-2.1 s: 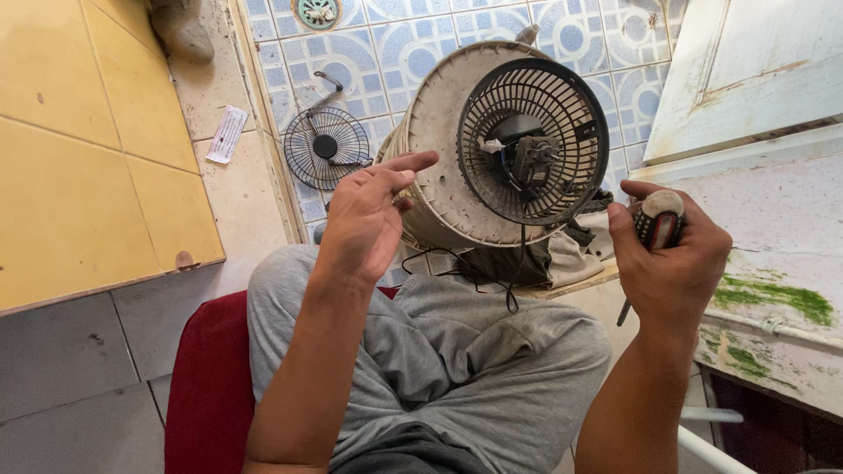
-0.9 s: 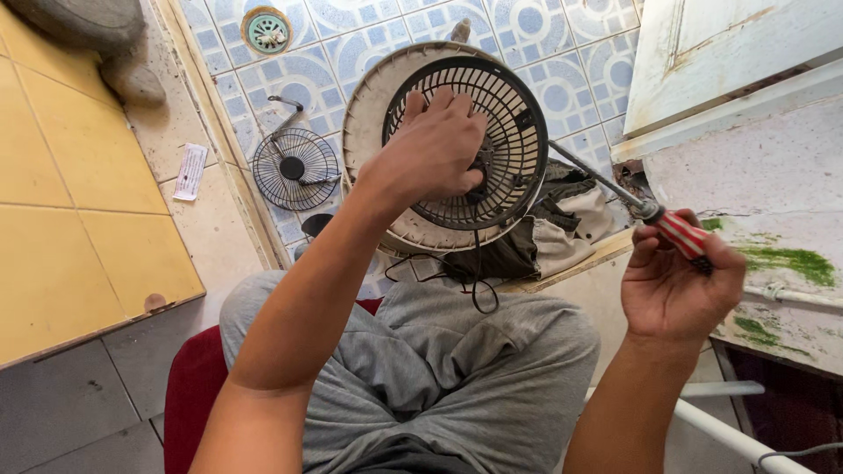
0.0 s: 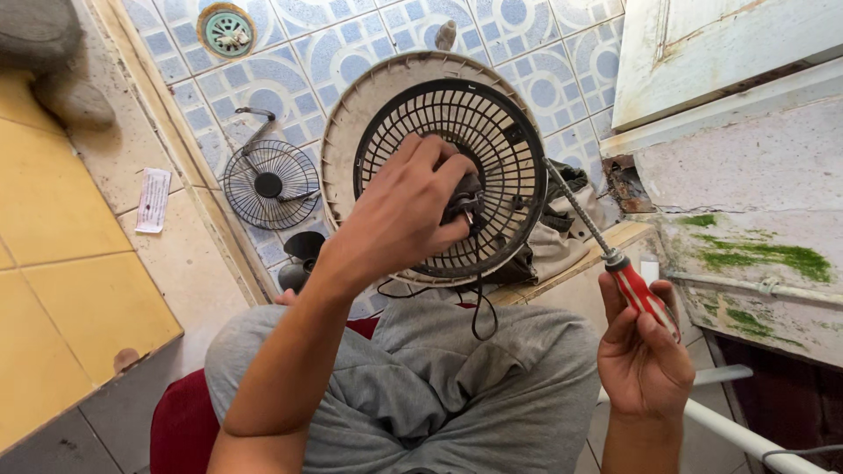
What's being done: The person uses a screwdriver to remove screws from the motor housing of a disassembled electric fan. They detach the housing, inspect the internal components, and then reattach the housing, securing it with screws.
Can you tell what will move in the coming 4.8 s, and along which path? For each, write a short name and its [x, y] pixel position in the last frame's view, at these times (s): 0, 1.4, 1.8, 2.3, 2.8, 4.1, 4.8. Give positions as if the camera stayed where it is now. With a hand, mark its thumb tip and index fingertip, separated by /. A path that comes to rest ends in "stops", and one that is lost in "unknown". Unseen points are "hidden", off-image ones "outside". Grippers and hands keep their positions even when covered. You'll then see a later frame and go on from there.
red striped screwdriver: [623, 271] [559, 306] [552, 306] [558, 300] [545, 291] [527, 277] [528, 278]
left hand: [461, 222]/[461, 175] [472, 212]/[457, 171] [471, 212]/[456, 171] [475, 241]/[456, 175] [479, 233]/[465, 180] [483, 217]/[468, 177] [488, 216]/[473, 177]
right hand: [647, 318]/[657, 283] [575, 338]/[589, 325] [563, 338]/[581, 325] [573, 334]/[594, 310] [577, 338]/[566, 313] [534, 317]/[539, 282] [561, 313]/[539, 286]

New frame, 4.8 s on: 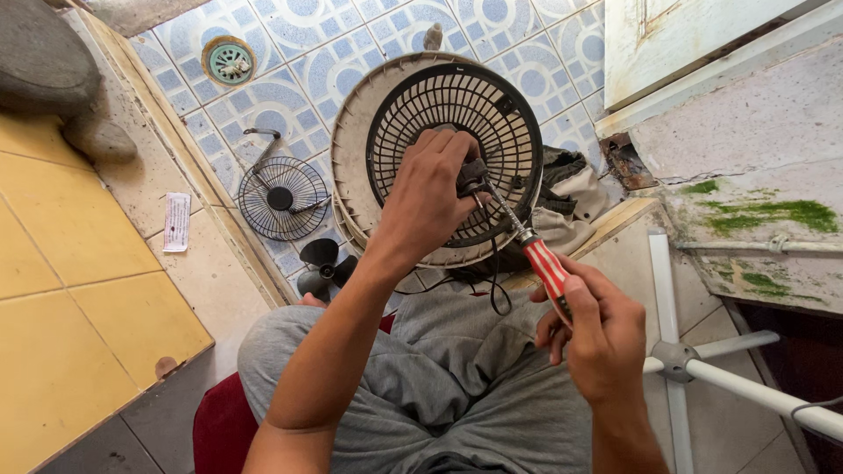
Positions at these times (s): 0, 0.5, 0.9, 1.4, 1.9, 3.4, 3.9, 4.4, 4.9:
red striped screwdriver: [536, 252] [533, 251] [534, 250] [536, 255] [541, 253] [537, 250] [534, 245] [540, 233] [534, 230]
left hand: [491, 197]/[473, 162] [488, 196]/[472, 164] [491, 198]/[474, 159] [490, 201]/[475, 162] [492, 200]/[476, 162] [486, 195]/[470, 157] [488, 190]/[468, 154] [482, 186]/[462, 153] [485, 182]/[459, 151]
right hand: [571, 279]/[547, 258] [540, 286]/[552, 249] [538, 281]/[561, 241] [544, 276]/[552, 254] [540, 280]/[562, 248] [537, 269]/[566, 239] [535, 258]/[566, 230] [559, 240]/[586, 214] [559, 255]/[645, 231]

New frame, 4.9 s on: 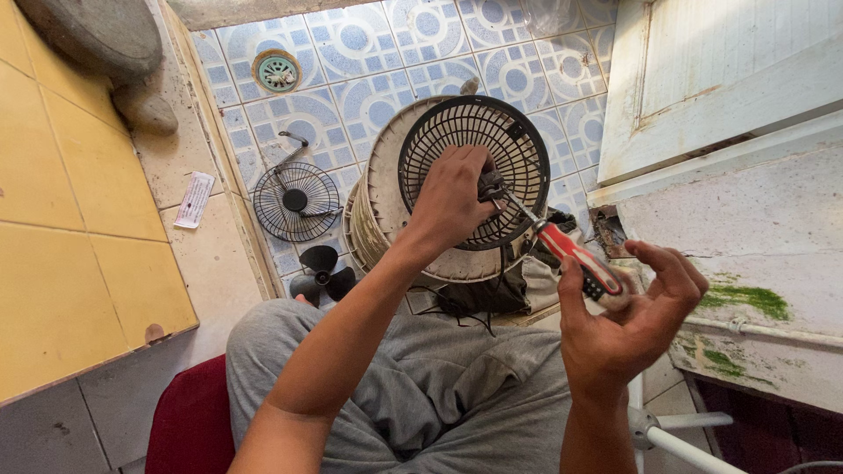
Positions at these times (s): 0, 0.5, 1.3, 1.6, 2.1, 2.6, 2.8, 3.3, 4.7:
red striped screwdriver: [553, 237] [570, 229] [548, 250] [541, 255] [540, 253] [544, 252] [557, 251] [545, 253] [573, 218]
left hand: [505, 206]/[489, 175] [508, 205]/[489, 174] [505, 204]/[485, 175] [505, 203]/[486, 177] [508, 204]/[487, 174] [506, 210]/[492, 174] [497, 211]/[494, 182] [497, 162]/[490, 169] [503, 163]/[505, 155]
right hand: [571, 261]/[644, 247] [614, 269]/[645, 245] [567, 274]/[579, 252] [562, 271]/[547, 283] [544, 275]/[548, 263] [553, 272]/[560, 268] [555, 269]/[578, 253] [551, 273]/[564, 262] [542, 243]/[560, 252]

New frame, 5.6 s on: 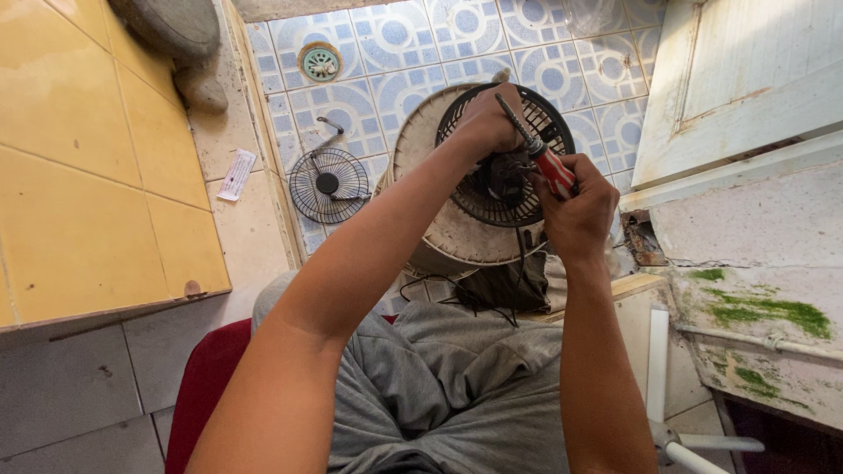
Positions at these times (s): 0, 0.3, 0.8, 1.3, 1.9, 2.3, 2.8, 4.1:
red striped screwdriver: [543, 158] [538, 163] [553, 161] [582, 161] [603, 168] [571, 165] [565, 165] [630, 132]
small metal motor housing bracket: [515, 171] [518, 173] [523, 171] [541, 172] [555, 183] [548, 184] [542, 185] [568, 168]
left hand: [518, 131]/[509, 132] [528, 143]/[517, 139] [532, 143]/[523, 139] [534, 140]/[525, 135] [536, 130]/[526, 129] [499, 143]/[489, 139] [426, 203]/[421, 191] [560, 173]/[561, 156]
right hand: [535, 174]/[547, 166] [532, 174]/[544, 164] [543, 173]/[555, 166] [563, 171]/[575, 172] [576, 179]/[583, 184] [564, 179]/[574, 171] [559, 181]/[567, 174] [584, 160]/[594, 163]

